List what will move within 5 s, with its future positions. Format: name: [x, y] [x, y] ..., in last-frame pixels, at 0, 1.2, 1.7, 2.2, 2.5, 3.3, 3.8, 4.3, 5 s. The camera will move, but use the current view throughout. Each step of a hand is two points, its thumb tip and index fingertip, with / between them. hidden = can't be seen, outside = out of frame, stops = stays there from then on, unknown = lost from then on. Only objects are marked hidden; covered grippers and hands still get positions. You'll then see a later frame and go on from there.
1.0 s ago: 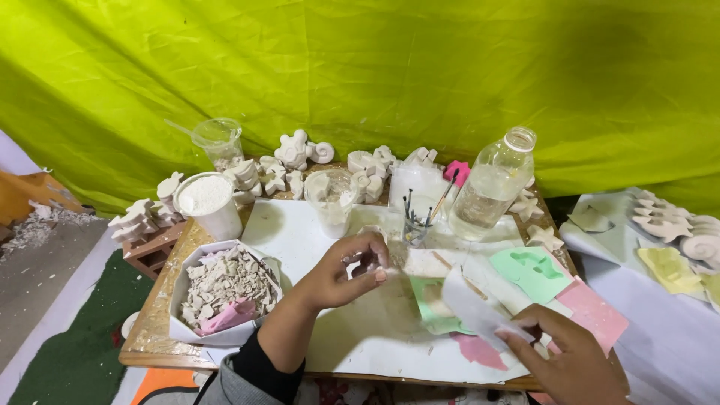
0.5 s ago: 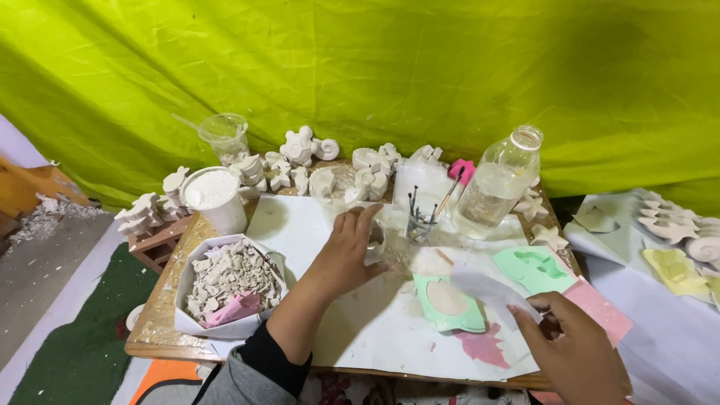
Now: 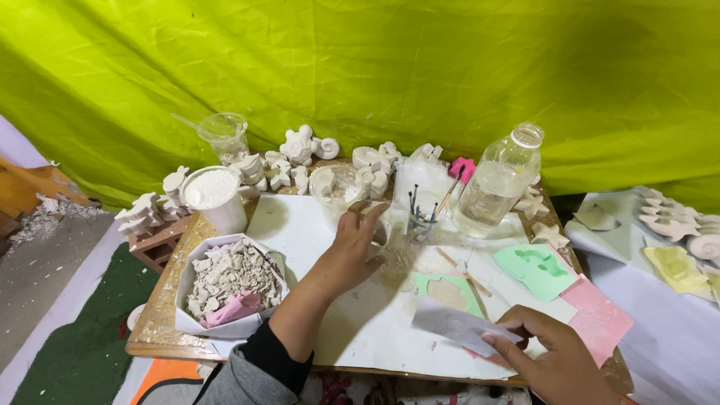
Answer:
white paper card: [461, 326] [461, 319] [487, 285] [483, 290] [469, 298] [469, 292] [493, 285] [480, 333] [518, 306]
small plaster-coated cup with wooden stick: [376, 235] [392, 254] [398, 253] [418, 255] [418, 253] [399, 240] [400, 246] [399, 251] [399, 238]
left hand: [382, 259]/[390, 210] [397, 280]/[394, 237] [393, 270]/[402, 253] [423, 284]/[423, 241] [422, 279]/[414, 253] [405, 261]/[405, 232] [394, 263]/[407, 239] [405, 264]/[408, 245] [409, 262]/[410, 235]
right hand: [491, 336]/[497, 342] [491, 336]/[495, 341] [509, 305]/[514, 312] [509, 305]/[513, 319] [498, 313]/[502, 317] [490, 321]/[497, 330] [507, 306]/[519, 313] [496, 334]/[495, 338] [547, 315]/[554, 320]

